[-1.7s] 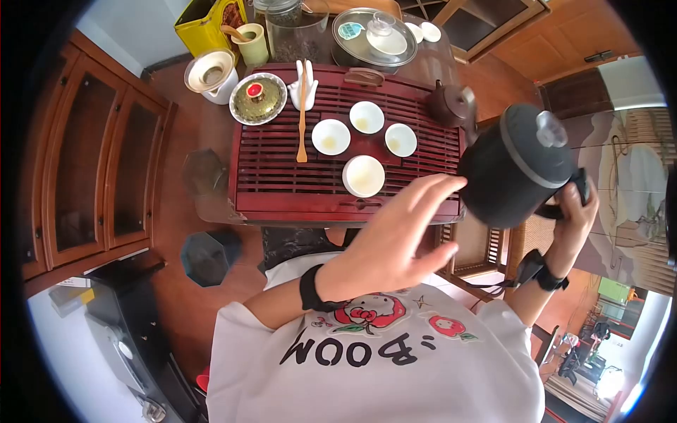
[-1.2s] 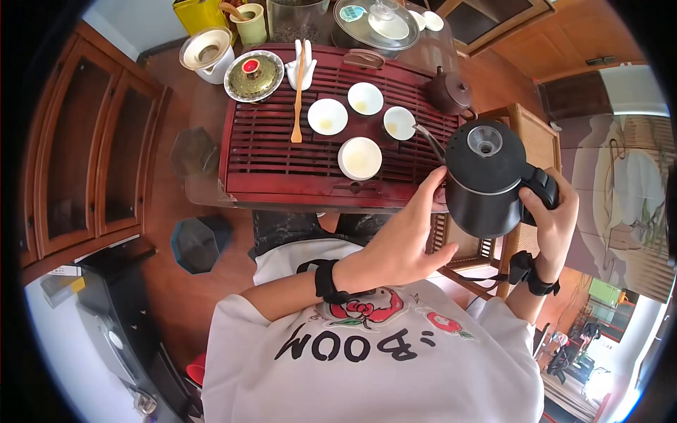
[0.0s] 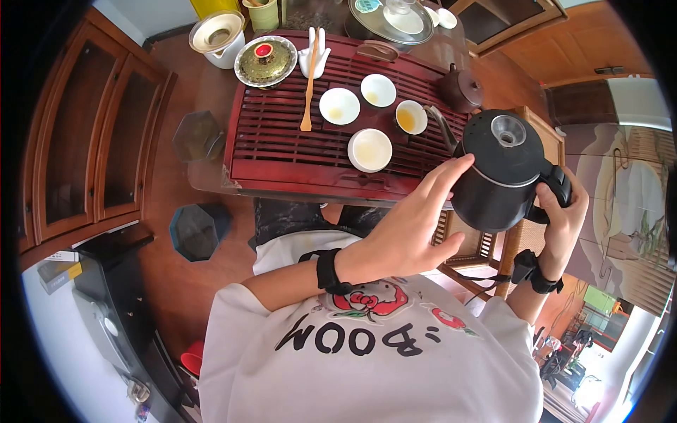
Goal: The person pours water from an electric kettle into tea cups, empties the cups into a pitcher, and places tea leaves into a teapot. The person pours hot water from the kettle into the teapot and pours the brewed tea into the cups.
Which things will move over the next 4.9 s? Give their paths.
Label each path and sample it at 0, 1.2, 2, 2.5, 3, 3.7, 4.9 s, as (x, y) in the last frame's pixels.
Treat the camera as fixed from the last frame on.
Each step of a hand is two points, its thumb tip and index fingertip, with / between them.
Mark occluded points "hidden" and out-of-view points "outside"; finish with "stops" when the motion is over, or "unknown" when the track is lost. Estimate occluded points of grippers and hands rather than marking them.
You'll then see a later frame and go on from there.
black electric kettle: (501, 171) (473, 132) (440, 129) (397, 143) (413, 144) (446, 193) (537, 139)
right hand: (536, 181)/(543, 182) (527, 141)/(539, 136) (522, 143)/(535, 135) (492, 152)/(513, 138) (506, 157)/(525, 148) (508, 216)/(527, 195) (598, 176)/(595, 167)

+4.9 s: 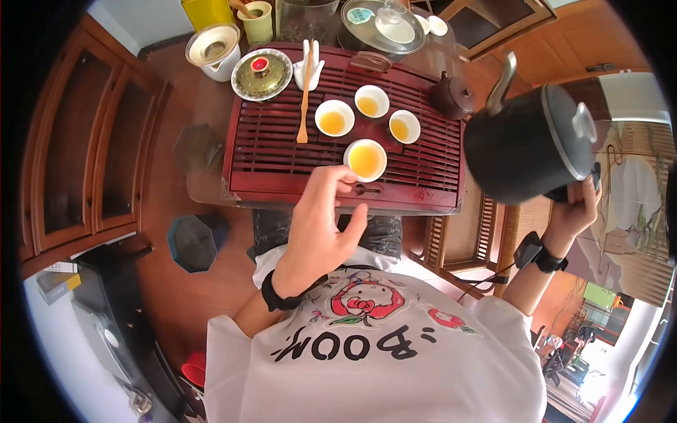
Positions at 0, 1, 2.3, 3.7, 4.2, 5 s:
black electric kettle: (527, 144) (465, 50) stops
small white tea cup: (404, 127) (404, 127) (404, 127) (417, 124) (430, 130) (425, 152)
smoky faceted glass pitcher: (198, 148) (198, 148) (198, 148) (198, 148) (198, 148) (220, 170)
left hand: (359, 206)/(354, 176) (356, 189)/(353, 160) (292, 159)/(289, 157) (299, 160)/(297, 160) (202, 180)/(170, 165) (249, 182)/(199, 143)
right hand: (590, 175)/(586, 166) (496, 61)/(497, 69) (443, 175)/(442, 173) (411, 138)/(415, 107) (420, 140)/(427, 113) (404, 171)/(412, 119)

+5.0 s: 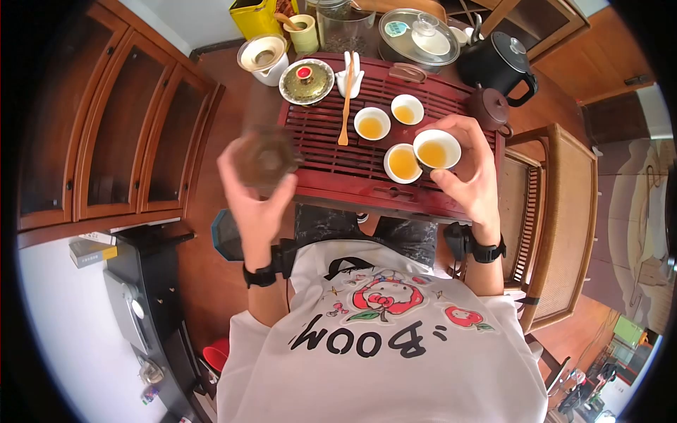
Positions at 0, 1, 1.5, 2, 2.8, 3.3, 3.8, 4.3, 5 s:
small white tea cup: (437, 149) (396, 174) (447, 126) (426, 130) stops
small white tea cup: (407, 109) (407, 109) (407, 109) (407, 109) (422, 109) (421, 122) (378, 177) (403, 108) (405, 113)
smoky faceted glass pitcher: (266, 161) (387, 178) (370, 172) (352, 171) (354, 175) (354, 176) (363, 177) (362, 177) (351, 176)
left hand: (290, 173)/(248, 137) (400, 206)/(378, 147) (382, 200)/(357, 144) (367, 199)/(339, 145) (368, 201)/(340, 147) (367, 203)/(339, 150) (379, 206)/(351, 145) (375, 205)/(349, 148) (364, 203)/(335, 149)
right hand: (429, 172)/(436, 124) (410, 192)/(395, 140) (443, 143)/(449, 111) (425, 134)/(423, 94) (423, 124)/(412, 89) (423, 139)/(412, 101) (388, 197)/(370, 151) (407, 128)/(400, 85) (408, 130)/(404, 95)

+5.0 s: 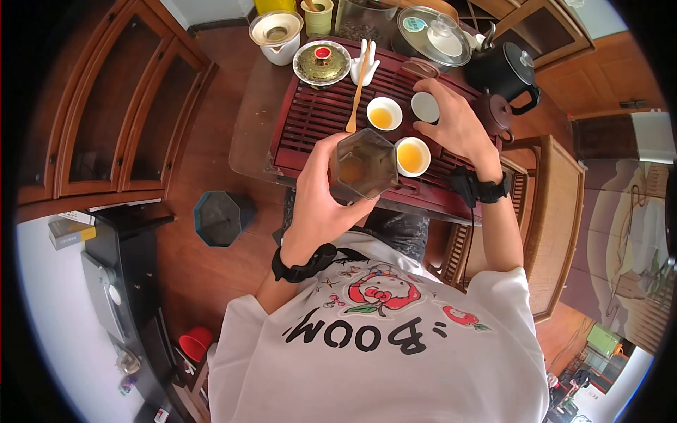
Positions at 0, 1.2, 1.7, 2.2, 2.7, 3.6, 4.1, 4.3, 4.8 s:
small white tea cup: (384, 113) (407, 109) (394, 150) (393, 150) (391, 111) stops
larger white tea cup: (411, 157) (411, 157) (411, 157) (411, 157) (411, 157) (413, 158) (433, 153) (434, 156) (401, 170)
right hand: (418, 124)/(419, 90) (412, 130)/(404, 90) (404, 174)/(384, 124) (404, 170)/(380, 124) (397, 125)/(386, 92) (408, 178)/(414, 138) (427, 174)/(435, 131) (428, 178)/(434, 134) (413, 191)/(394, 142)

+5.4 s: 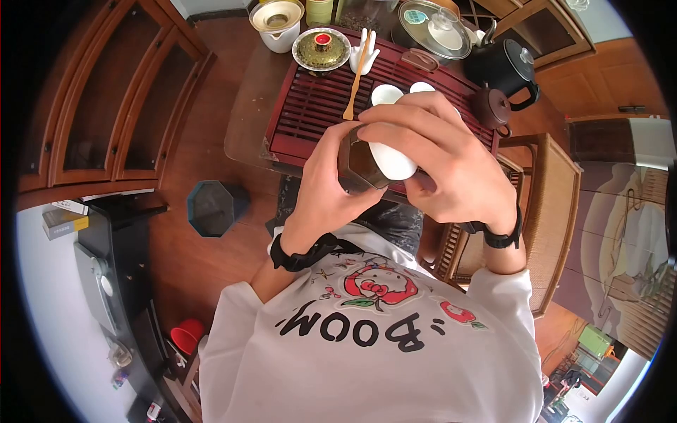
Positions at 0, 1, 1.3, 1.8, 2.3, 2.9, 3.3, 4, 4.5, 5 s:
larger white tea cup: (394, 158) (404, 147) stops
smoky faceted glass pitcher: (362, 160) (268, 114) (230, 101) (242, 95) (251, 98) (251, 100) (251, 100) (248, 98) (248, 96) (256, 97)
brown clay teapot lid: (499, 106) (499, 106) (499, 106) (499, 106) (499, 106) (499, 106) (499, 106) (499, 105) (503, 104) (466, 169)
left hand: (384, 184)/(362, 122) (289, 133)/(250, 97) (247, 115)/(215, 95) (260, 108)/(229, 88) (261, 111)/(232, 88) (262, 109)/(229, 88) (260, 109)/(226, 88) (261, 111)/(226, 89) (263, 111)/(227, 87) (255, 124)/(218, 89)
right hand: (415, 172)/(368, 140) (395, 163)/(417, 137) (410, 178)/(431, 147) (464, 187)/(474, 171) (470, 188)/(474, 179) (468, 192)/(470, 185) (468, 192)/(471, 185) (516, 114)/(518, 102) (517, 104)/(514, 98) (479, 177)/(479, 169)

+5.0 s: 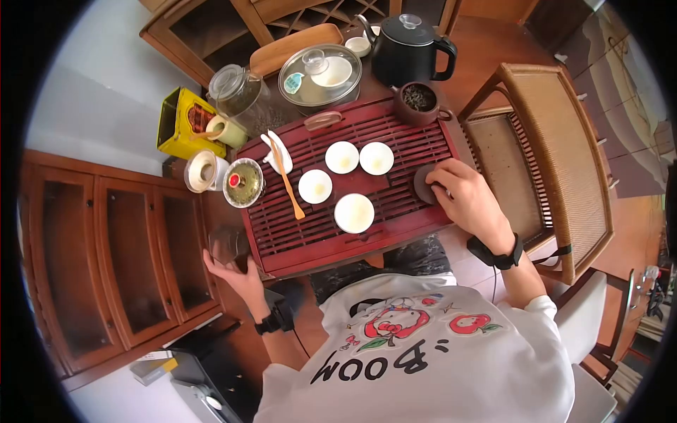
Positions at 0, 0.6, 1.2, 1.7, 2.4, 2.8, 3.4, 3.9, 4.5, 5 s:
black electric kettle: (405, 50) (405, 50) (405, 50) (405, 50) (405, 50) (405, 50) (405, 50) (405, 50) (415, 46) (516, 107)
left hand: (247, 254)/(204, 248) (222, 101)/(232, 83) (256, 121)/(256, 113) (257, 124)/(257, 120) (257, 119)/(256, 115) (249, 56)/(241, 53) (419, 94)/(422, 83) (330, 227)/(310, 234) (356, 270)/(353, 268) (506, 188)/(483, 127)
right hand: (438, 188)/(433, 180) (440, 192)/(436, 180) (439, 194)/(436, 180) (438, 194)/(435, 181) (438, 192)/(434, 182) (439, 192)/(436, 181) (439, 194)/(436, 181) (480, 123)/(472, 104) (443, 37)/(447, 38) (547, 79)/(551, 68)

